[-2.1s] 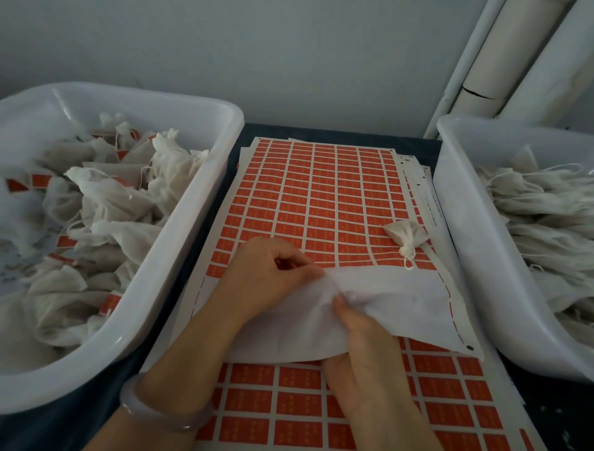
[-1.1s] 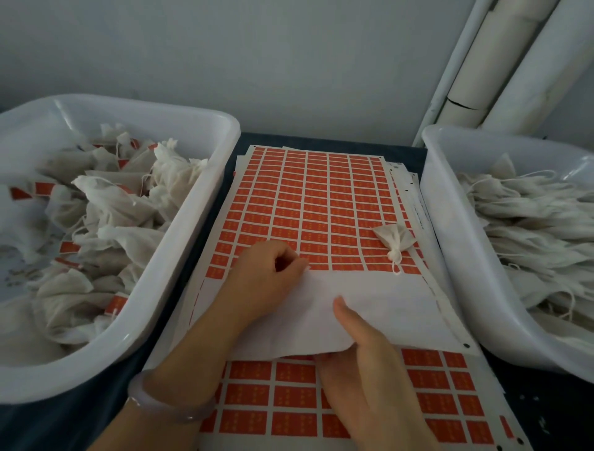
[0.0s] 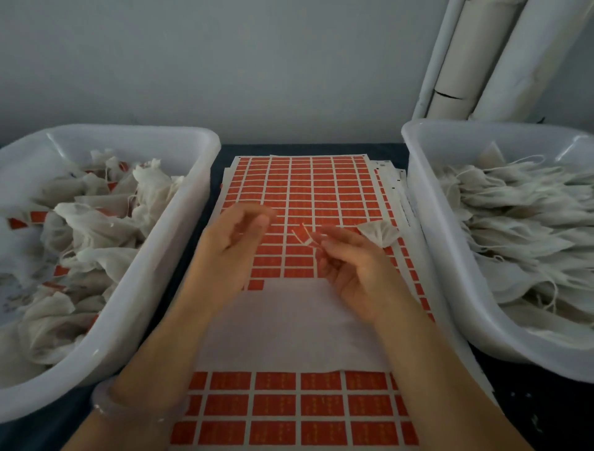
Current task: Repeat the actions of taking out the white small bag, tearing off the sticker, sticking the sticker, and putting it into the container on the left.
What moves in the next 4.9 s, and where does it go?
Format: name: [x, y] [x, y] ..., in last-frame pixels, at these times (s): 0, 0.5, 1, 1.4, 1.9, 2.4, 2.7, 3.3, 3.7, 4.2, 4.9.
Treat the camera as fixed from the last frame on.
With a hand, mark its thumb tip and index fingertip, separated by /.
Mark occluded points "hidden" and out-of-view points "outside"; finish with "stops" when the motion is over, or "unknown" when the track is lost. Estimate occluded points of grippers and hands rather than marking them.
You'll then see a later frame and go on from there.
small white drawstring bag: [380, 232] [352, 232] [321, 232] [300, 270] [303, 270] [304, 287] [308, 287] [297, 296] [299, 296] [297, 293] [313, 309]
small red sticker: [303, 234] [400, 209] [353, 225] [332, 243] [334, 237] [336, 230] [324, 244] [314, 278] [325, 241] [308, 249] [299, 281]
left hand: [271, 211]/[278, 212] [375, 243]/[394, 219] [330, 231]/[327, 230] [301, 230]/[305, 222] [299, 235]/[295, 214] [308, 242]/[299, 242] [311, 243]/[289, 238] [315, 247]/[286, 235] [310, 246]/[304, 226] [293, 242]/[285, 238] [302, 246]/[286, 243]
right hand: [316, 244]/[312, 228] [389, 217]/[395, 200] [350, 230]/[353, 208] [330, 241]/[336, 218] [310, 263]/[318, 234] [346, 231]/[353, 200] [334, 239]/[335, 212] [313, 267]/[311, 263] [330, 243]/[333, 233] [321, 253]/[321, 246] [307, 277]/[311, 274]

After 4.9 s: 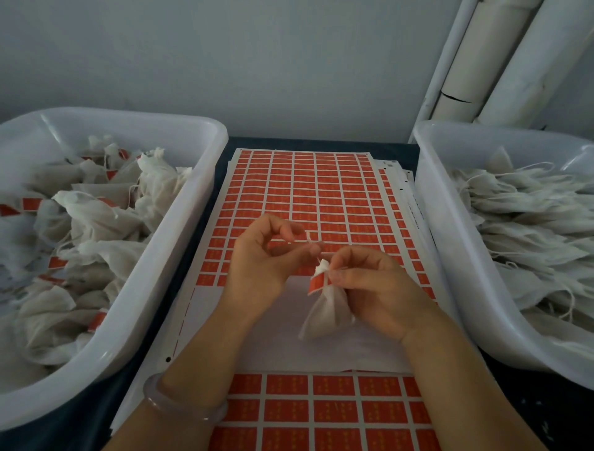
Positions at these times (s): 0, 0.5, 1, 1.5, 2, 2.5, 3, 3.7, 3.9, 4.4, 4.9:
small white drawstring bag: [327, 311] [327, 311] [328, 311] [328, 300] [330, 308] [330, 310] [329, 299] [327, 296] stops
small red sticker: [317, 283] [316, 289] [322, 295] [337, 244] [328, 256] [328, 261] [331, 248] [334, 241] [334, 241] [333, 242] [327, 240]
left hand: [315, 245]/[299, 241] [311, 252]/[322, 244] [317, 249]/[323, 231] [329, 256]/[333, 234] [339, 275]/[344, 238] [340, 279]/[349, 241] [329, 249]/[325, 229] [325, 248]/[333, 233] [326, 249]/[334, 234] [325, 248]/[333, 237] [328, 246]/[332, 242]
right hand: [322, 278]/[327, 275] [322, 280]/[325, 280] [328, 285]/[331, 287] [351, 249]/[348, 243] [333, 256]/[351, 240] [333, 262]/[349, 244] [333, 250]/[350, 221] [336, 240]/[352, 219] [337, 239]/[355, 219] [334, 238]/[353, 213] [336, 244]/[335, 236]

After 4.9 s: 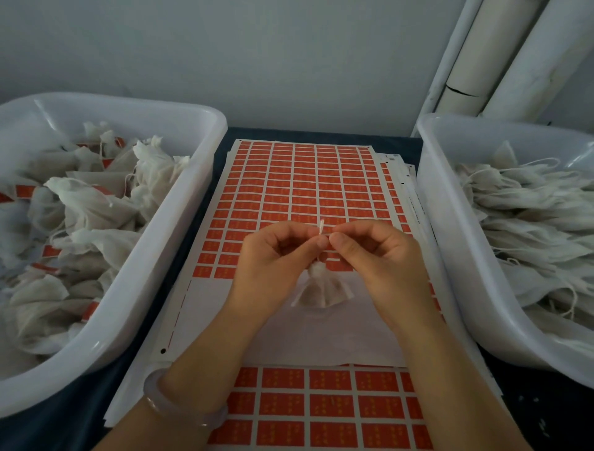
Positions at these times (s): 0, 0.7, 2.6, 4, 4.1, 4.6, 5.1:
small white drawstring bag: [321, 288] [322, 286] [137, 197] stops
small white drawstring bag: hidden hidden [493, 172] [310, 241] [307, 238] [298, 258] [287, 259]
small red sticker: [327, 232] [324, 231] [140, 188] stops
left hand: [328, 239]/[332, 235] [320, 235]/[327, 228] [480, 179]/[480, 168] [309, 220]/[310, 215] [296, 218]/[295, 218] [312, 228]/[319, 220] [297, 227]/[294, 231]
right hand: [336, 237]/[335, 229] [324, 237]/[327, 225] [500, 180]/[495, 168] [301, 214]/[312, 214] [313, 221]/[319, 215] [315, 236]/[311, 232] [356, 203]/[365, 205]

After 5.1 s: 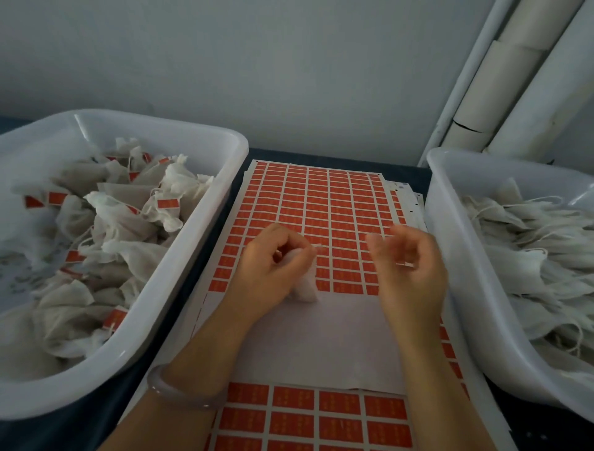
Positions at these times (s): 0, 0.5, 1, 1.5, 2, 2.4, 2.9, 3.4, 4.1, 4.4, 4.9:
small white drawstring bag: [303, 279] [309, 276] [323, 275] [338, 273] [333, 300] [329, 320] [329, 312] [322, 303] [319, 286] [323, 290] [328, 297]
left hand: [313, 249]/[311, 253] [332, 259]/[327, 258] [329, 285]/[334, 262] [314, 265]/[323, 258] [325, 271]/[336, 276] [340, 289]/[341, 292] [332, 269]/[329, 281] [322, 269]/[328, 267] [319, 265]/[331, 271] [321, 267]/[328, 284] [331, 280]/[323, 264]
right hand: [372, 230]/[379, 232] [334, 253]/[327, 260] [318, 282]/[313, 288] [331, 264]/[328, 275] [335, 262]/[332, 267] [331, 262]/[325, 261] [321, 273]/[318, 273] [327, 278]/[329, 280] [327, 269]/[323, 264] [327, 270]/[329, 273] [335, 253]/[333, 257]

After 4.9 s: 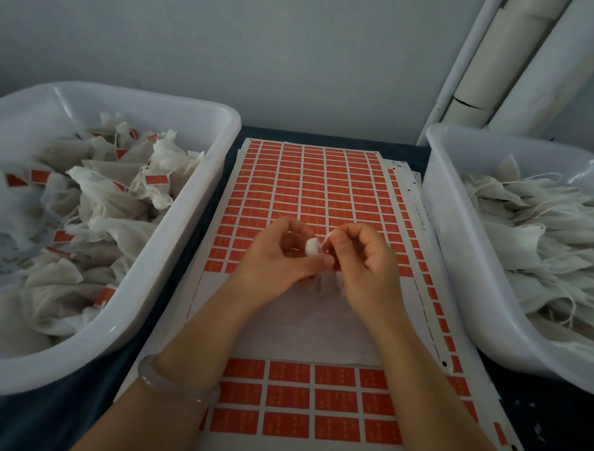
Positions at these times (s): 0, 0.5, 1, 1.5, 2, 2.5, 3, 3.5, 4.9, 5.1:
small white drawstring bag: [323, 272] [328, 297] [331, 288] [322, 300] [316, 296] [374, 267] [336, 233] stops
small red sticker: hidden hidden hidden hidden hidden [285, 273] [285, 273] hidden [296, 279] [294, 279]
sheet of red stickers: [310, 229] [310, 229] [310, 229] [310, 229] [310, 229] [324, 233] [328, 236] [334, 235] [336, 243] [336, 243]
left hand: [326, 257]/[319, 242] [317, 282]/[321, 281] [317, 261]/[318, 269] [317, 262]/[310, 282] [332, 251]/[321, 277] [311, 294]/[303, 231] [302, 282]/[304, 242] [298, 266]/[305, 257] [301, 285]/[308, 273] [297, 270]/[303, 265]
right hand: [331, 230]/[328, 234] [318, 244]/[317, 247] [333, 237]/[332, 243] [356, 230]/[348, 241] [381, 216]/[365, 226] [391, 233]/[432, 202] [284, 340]/[282, 362] [291, 339]/[286, 312] [295, 305]/[312, 271] [292, 307]/[307, 277]

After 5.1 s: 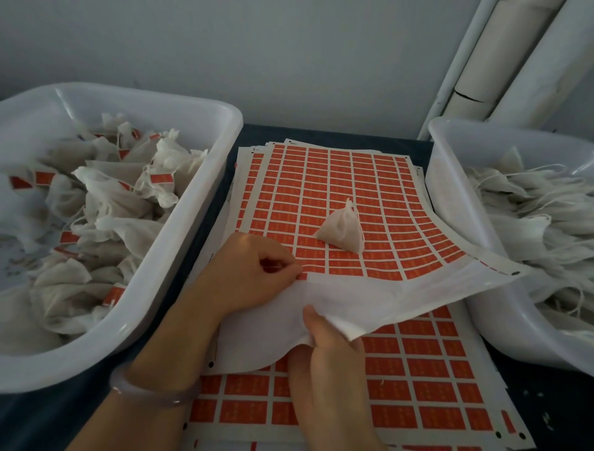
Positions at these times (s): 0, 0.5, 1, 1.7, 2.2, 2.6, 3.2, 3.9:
small white drawstring bag: [343, 230] [343, 230] [343, 230] [339, 228] [322, 244] [327, 269] [322, 259] [338, 272]
small red sticker: [300, 275] [293, 263] [295, 239] [374, 206] [337, 225] [318, 258] [323, 273] [340, 219]
left hand: [303, 266]/[309, 261] [296, 248]/[296, 256] [292, 216]/[297, 221] [352, 192]/[342, 175] [310, 213]/[308, 201] [301, 219]/[293, 211] [320, 216]/[324, 217] [325, 220]/[336, 204]
right hand: [299, 302]/[313, 273] [302, 298]/[318, 272] [344, 260]/[297, 302] [378, 206]/[381, 206] [340, 221]/[341, 218] [318, 251]/[324, 244] [321, 263]/[325, 257] [346, 222]/[349, 206]

